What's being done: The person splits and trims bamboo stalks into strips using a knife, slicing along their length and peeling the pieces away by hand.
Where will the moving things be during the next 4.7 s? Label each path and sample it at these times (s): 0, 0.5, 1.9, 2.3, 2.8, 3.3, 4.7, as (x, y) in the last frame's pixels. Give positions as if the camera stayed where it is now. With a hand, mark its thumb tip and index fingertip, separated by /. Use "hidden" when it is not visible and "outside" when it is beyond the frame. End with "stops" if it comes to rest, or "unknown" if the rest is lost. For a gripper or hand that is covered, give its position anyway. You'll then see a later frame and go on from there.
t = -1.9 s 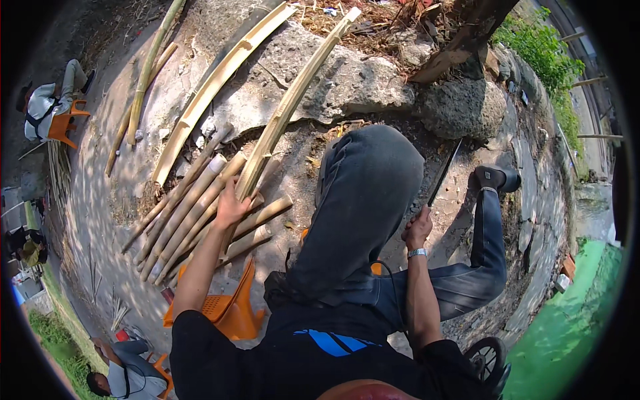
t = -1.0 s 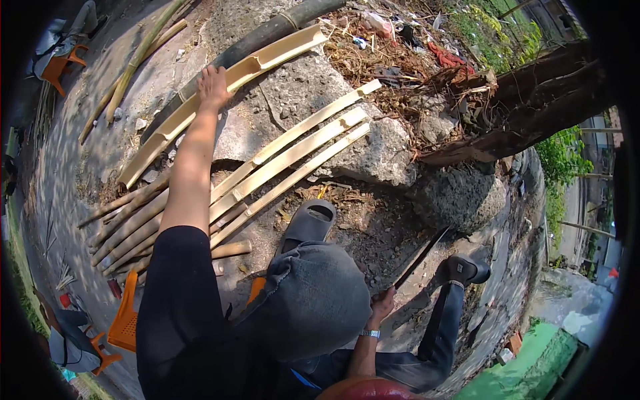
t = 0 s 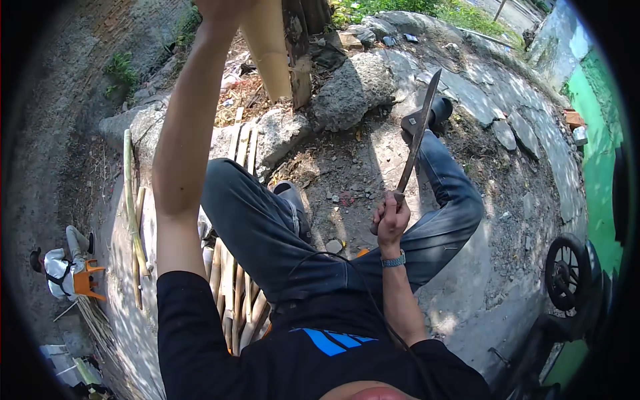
machete: (413, 150) (442, 98) (436, 1) (348, 20) (299, 19) (364, 38) (361, 31)
wide half-split bamboo stalk: (260, 20) outside outside outside outside outside outside
left hand: outside (380, 11)/outside unknown
right hand: (388, 189)/(382, 196) (409, 152)/(415, 167) (386, 63)/(384, 77) (348, 92)/(341, 109) (309, 87)/(316, 109) (353, 87)/(346, 105) (366, 94)/(362, 111)

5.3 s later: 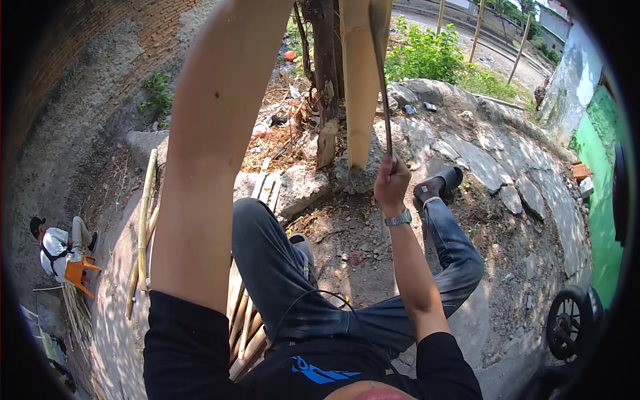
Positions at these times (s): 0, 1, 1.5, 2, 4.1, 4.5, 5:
machete: (384, 95) (435, 110) (342, 88) (331, 95) (327, 90) (487, 122) (328, 106)
wide half-split bamboo stalk: (359, 45) (360, 33) (341, 31) (327, 40) (325, 36) (333, 48) (303, 22)
right hand: (388, 152)/(385, 167) (426, 169)/(397, 185) (357, 146)/(353, 167) (346, 144)/(349, 168) (342, 155)/(350, 167) (433, 166)/(387, 171) (343, 147)/(330, 182)

